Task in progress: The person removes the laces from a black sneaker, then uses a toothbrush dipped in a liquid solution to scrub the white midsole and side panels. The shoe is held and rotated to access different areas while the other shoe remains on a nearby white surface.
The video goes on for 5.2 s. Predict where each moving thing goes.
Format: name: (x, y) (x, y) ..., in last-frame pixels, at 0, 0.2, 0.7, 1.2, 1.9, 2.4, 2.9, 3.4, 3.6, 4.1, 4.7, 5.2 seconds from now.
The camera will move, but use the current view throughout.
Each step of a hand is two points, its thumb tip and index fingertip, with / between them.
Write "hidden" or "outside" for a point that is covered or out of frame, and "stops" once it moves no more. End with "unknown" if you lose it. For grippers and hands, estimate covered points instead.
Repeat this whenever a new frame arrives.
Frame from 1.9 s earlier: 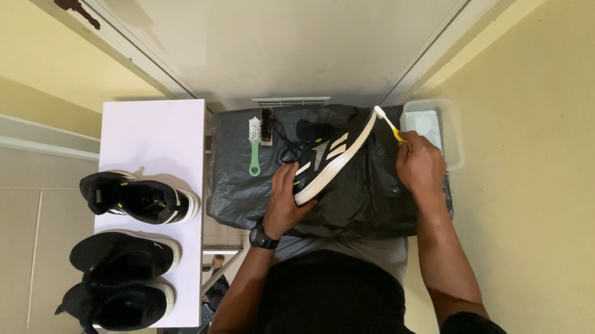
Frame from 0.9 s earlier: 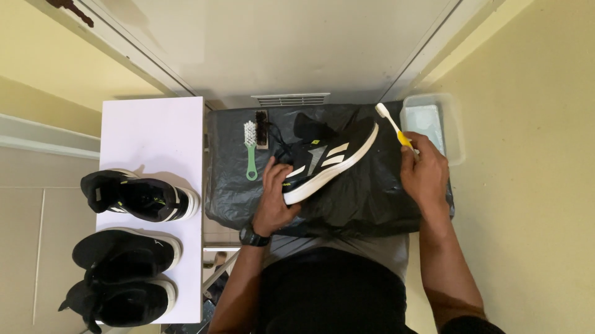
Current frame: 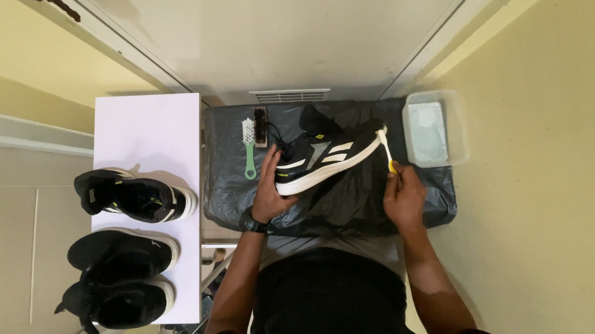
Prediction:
yellow and white toothbrush: (389, 157) (373, 173) (354, 180) (396, 150) (373, 170) (341, 186) (391, 155) (396, 146) (391, 155) (361, 179) (397, 147) (394, 148)
right hand: (395, 172)/(393, 169) (379, 189)/(377, 183) (363, 194)/(359, 191) (401, 167)/(399, 161) (378, 187)/(375, 181) (351, 197)/(345, 193) (398, 172)/(394, 167) (400, 159)/(397, 152) (396, 173)/(392, 167) (369, 195)/(364, 191) (404, 163)/(400, 157) (400, 164)/(396, 158)

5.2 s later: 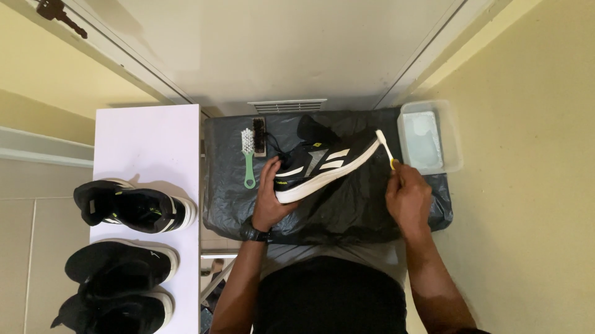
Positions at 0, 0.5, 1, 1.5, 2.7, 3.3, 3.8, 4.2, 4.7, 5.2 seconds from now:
yellow and white toothbrush: (390, 156) (356, 187) (348, 184) (392, 158) (337, 188) (394, 158) (388, 158) (348, 188) (348, 185) (386, 163)
right hand: (396, 171)/(392, 166) (362, 202)/(357, 196) (357, 200)/(353, 192) (400, 174)/(396, 168) (346, 201)/(342, 195) (398, 173)/(396, 167) (391, 174)/(388, 168) (357, 203)/(351, 199) (357, 201)/(351, 193) (393, 180)/(389, 174)

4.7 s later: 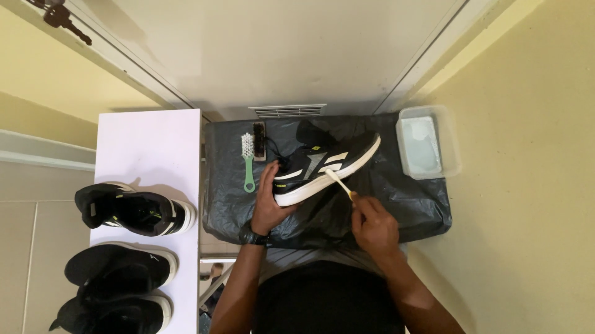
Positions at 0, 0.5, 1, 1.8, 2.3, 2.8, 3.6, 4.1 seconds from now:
yellow and white toothbrush: (347, 190) (385, 168) (394, 156) (329, 195) (343, 188) (380, 171) (389, 166) (365, 188)
right hand: (355, 206)/(350, 198) (392, 185)/(387, 179) (399, 172)/(395, 164) (338, 208)/(331, 200) (353, 203)/(346, 195) (388, 187)/(383, 181) (395, 181)/(389, 175) (376, 204)/(370, 193)

